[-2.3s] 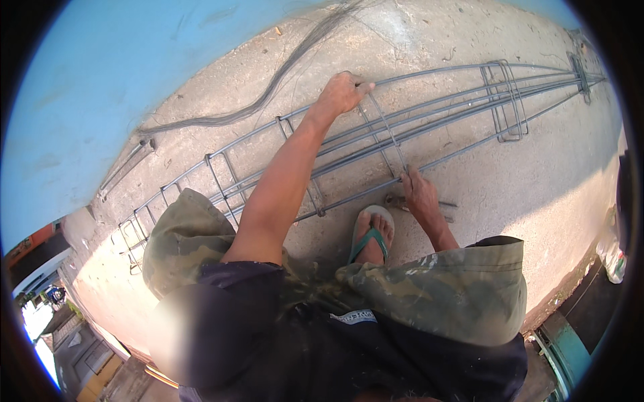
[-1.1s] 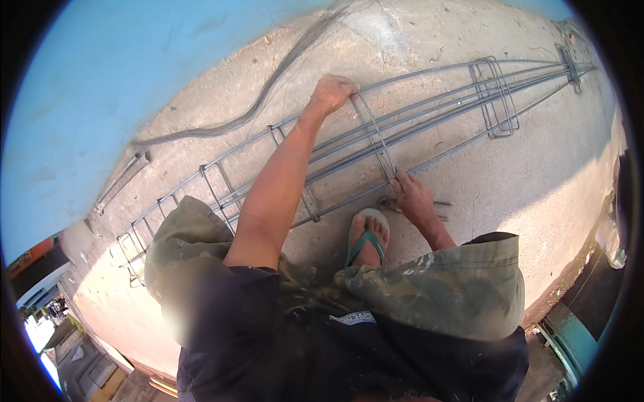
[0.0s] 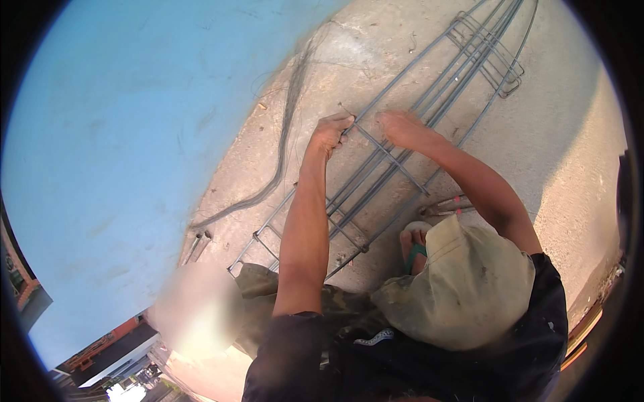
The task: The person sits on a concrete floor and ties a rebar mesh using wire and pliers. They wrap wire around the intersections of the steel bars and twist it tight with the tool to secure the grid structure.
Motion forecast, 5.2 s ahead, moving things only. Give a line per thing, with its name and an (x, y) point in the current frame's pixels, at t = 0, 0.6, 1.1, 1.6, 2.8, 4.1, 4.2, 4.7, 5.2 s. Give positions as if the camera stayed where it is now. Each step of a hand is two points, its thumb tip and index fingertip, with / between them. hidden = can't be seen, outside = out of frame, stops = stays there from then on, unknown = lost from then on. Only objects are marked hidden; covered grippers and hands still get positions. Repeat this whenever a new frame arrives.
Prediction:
pliers with red-marked handles: (446, 207) (446, 207) (446, 207) (446, 207) (446, 207) (472, 203) (471, 190) (366, 74) (353, 84)
short piece of tie wire: (351, 115) (350, 116) (362, 126) (360, 125) (352, 113) (366, 108) stops
left hand: (354, 117)/(355, 119) (354, 115)/(356, 123) (356, 127)/(352, 119) (355, 128)/(349, 120) (362, 118)/(346, 113) (377, 116)/(364, 112) stops
right hand: (385, 128)/(384, 128) (362, 129)/(370, 129) (364, 130)/(367, 130) (365, 131)/(369, 130) (352, 106)/(352, 102) (481, 207)/(483, 203) (479, 201)/(482, 198) (403, 62)/(380, 59) (381, 60)/(372, 65)

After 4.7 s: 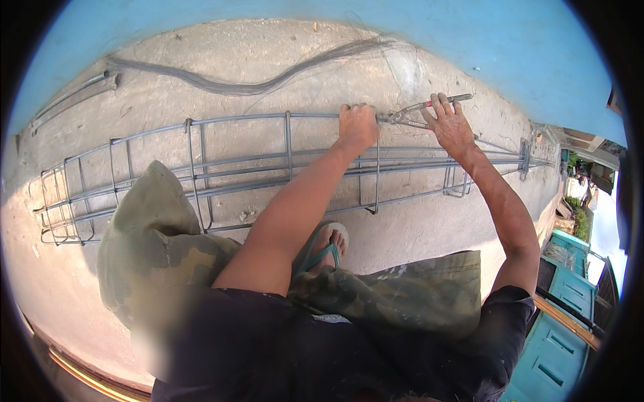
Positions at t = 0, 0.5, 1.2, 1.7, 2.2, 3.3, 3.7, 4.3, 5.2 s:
pliers with red-marked handles: (423, 110) (415, 107) (415, 115) (427, 116) (423, 102) (427, 104) (427, 114) (429, 121) (432, 128)
left hand: (376, 129)/(372, 120) (379, 127)/(369, 111) (423, 126)/(416, 105) (425, 122)/(426, 112) (424, 118)/(421, 102) (420, 123)/(422, 114) (422, 127)/(424, 116) (417, 130)/(420, 121) (421, 137)/(427, 122)
right hand: (436, 126)/(425, 108) (432, 112)/(423, 106) (434, 134)/(432, 124) (457, 127)/(463, 129) (457, 105)/(451, 97) (451, 109)/(443, 98) (444, 122)/(442, 103) (440, 137)/(448, 127) (442, 146)/(455, 125)

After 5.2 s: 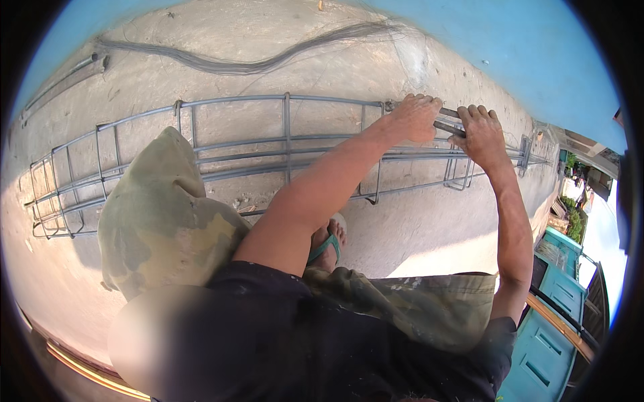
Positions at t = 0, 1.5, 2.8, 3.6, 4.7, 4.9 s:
pliers with red-marked handles: (441, 119) (439, 108) (393, 238) (406, 230) stops
short piece of tie wire: hidden hidden hidden (410, 184) (394, 205) (387, 202)
left hand: (426, 126)/(434, 111) (425, 117)/(426, 111) (419, 214)/(408, 214) (420, 169)/(413, 179) (379, 182)/(365, 167) (362, 202)/(346, 189)
right hand: (449, 138)/(463, 117) (456, 114)/(457, 95) (390, 246)/(397, 240) (406, 193)/(401, 185) (395, 204)/(394, 198) (390, 202)/(389, 198)

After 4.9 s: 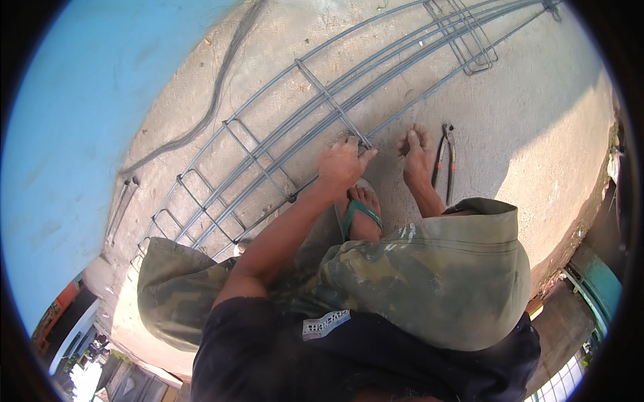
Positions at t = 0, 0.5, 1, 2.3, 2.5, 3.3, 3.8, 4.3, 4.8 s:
steel rebar cage: (302, 127) (307, 120) (346, 99) (305, 126) (303, 131) (298, 136) (306, 115) (302, 114) (301, 114)
rectangular steel stirrup: (330, 103) (331, 103) (337, 119) (326, 99) (328, 99) (332, 97) (336, 91) (329, 93) (327, 92)
short piece of tie wire: (409, 135) (406, 100) (413, 108) (373, 134) (375, 132) hidden hidden (370, 139) (362, 134)
left hand: (373, 152)/(351, 148) (368, 142)/(345, 133) (348, 33)/(331, 37) (372, 147)/(359, 149) (360, 151)/(347, 146) (166, 143)/(183, 140) (209, 109)/(179, 129) (368, 143)/(351, 140) (362, 141)/(359, 123)
right hand: (412, 133)/(410, 129) (417, 105)/(409, 99) (418, 110)/(418, 108) (377, 135)/(371, 132) (378, 134)/(373, 129) (405, 116)/(403, 109) (398, 113)/(395, 107) (374, 131)/(368, 128) (365, 131)/(357, 127)

